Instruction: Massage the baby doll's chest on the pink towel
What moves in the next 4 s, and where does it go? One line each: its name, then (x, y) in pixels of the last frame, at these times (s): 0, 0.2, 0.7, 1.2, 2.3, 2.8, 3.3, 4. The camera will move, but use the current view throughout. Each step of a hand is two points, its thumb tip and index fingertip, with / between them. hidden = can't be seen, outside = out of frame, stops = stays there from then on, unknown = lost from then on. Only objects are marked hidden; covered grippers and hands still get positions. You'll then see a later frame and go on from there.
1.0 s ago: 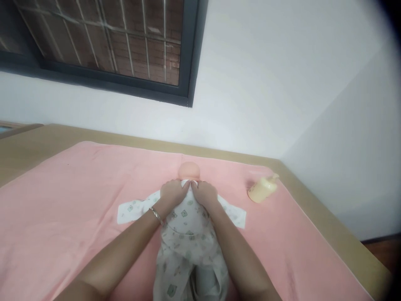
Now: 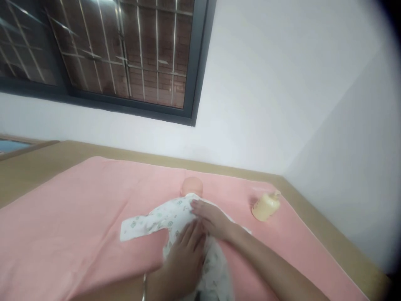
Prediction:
left hand: (199, 257)/(208, 235) (209, 278)/(217, 260) (210, 276)/(215, 260) (210, 278)/(214, 262) (210, 275)/(217, 260) (210, 274)/(220, 264) (209, 265)/(220, 257) unknown
right hand: (200, 217)/(190, 210) (189, 211)/(184, 192) (185, 216)/(179, 201) (185, 217)/(179, 202) (184, 214)/(179, 199) (183, 215)/(180, 201) (192, 212)/(188, 201) (285, 171)/(276, 169)

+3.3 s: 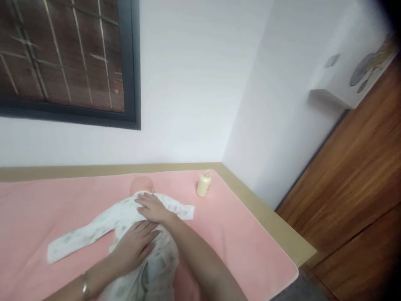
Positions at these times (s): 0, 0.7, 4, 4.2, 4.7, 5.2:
right hand: (136, 210)/(133, 202) (208, 159)/(204, 159) unknown

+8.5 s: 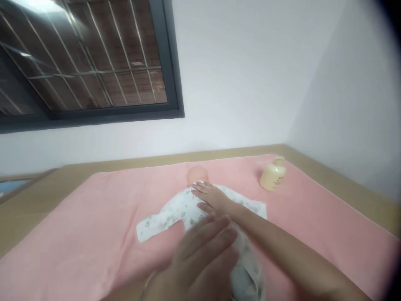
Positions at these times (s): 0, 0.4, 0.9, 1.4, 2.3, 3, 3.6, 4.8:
right hand: (197, 206)/(191, 192) (192, 205)/(184, 201) (193, 202)/(186, 196) (193, 204)/(184, 196) (207, 205)/(200, 193) (210, 183)/(211, 190) (208, 187)/(208, 190) (207, 189)/(208, 192)

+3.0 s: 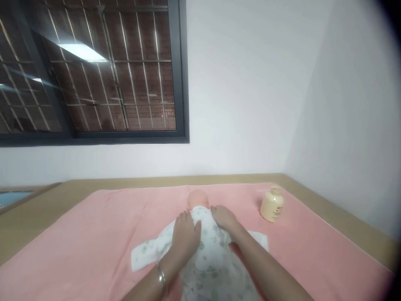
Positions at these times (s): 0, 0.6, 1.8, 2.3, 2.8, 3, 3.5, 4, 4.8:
left hand: (196, 219)/(191, 216) (198, 209)/(192, 216) (195, 207)/(192, 216) (200, 207)/(192, 215) stops
right hand: (212, 208)/(212, 215) (209, 212)/(209, 215) (209, 214)/(209, 217) (205, 207)/(206, 215) (206, 205)/(207, 214) (206, 205)/(208, 214) (205, 205)/(207, 215) (205, 212)/(206, 216) (206, 209)/(210, 217)

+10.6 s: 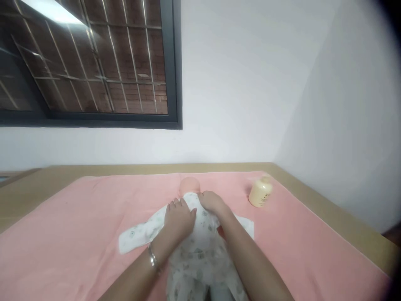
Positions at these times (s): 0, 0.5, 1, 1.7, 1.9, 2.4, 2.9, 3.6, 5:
left hand: (193, 206)/(183, 202) (189, 204)/(181, 201) (183, 201)/(181, 205) (192, 204)/(186, 201) (192, 199)/(186, 202) (191, 197)/(184, 202) (189, 198)/(183, 203) (188, 198)/(182, 204) (218, 246)/(215, 232)
right hand: (199, 193)/(201, 200) (199, 192)/(201, 199) (198, 193)/(200, 200) (197, 192)/(198, 201) (196, 199)/(199, 204) (197, 194)/(199, 201) (196, 195)/(200, 202) (195, 195)/(199, 202) (182, 216)/(174, 208)

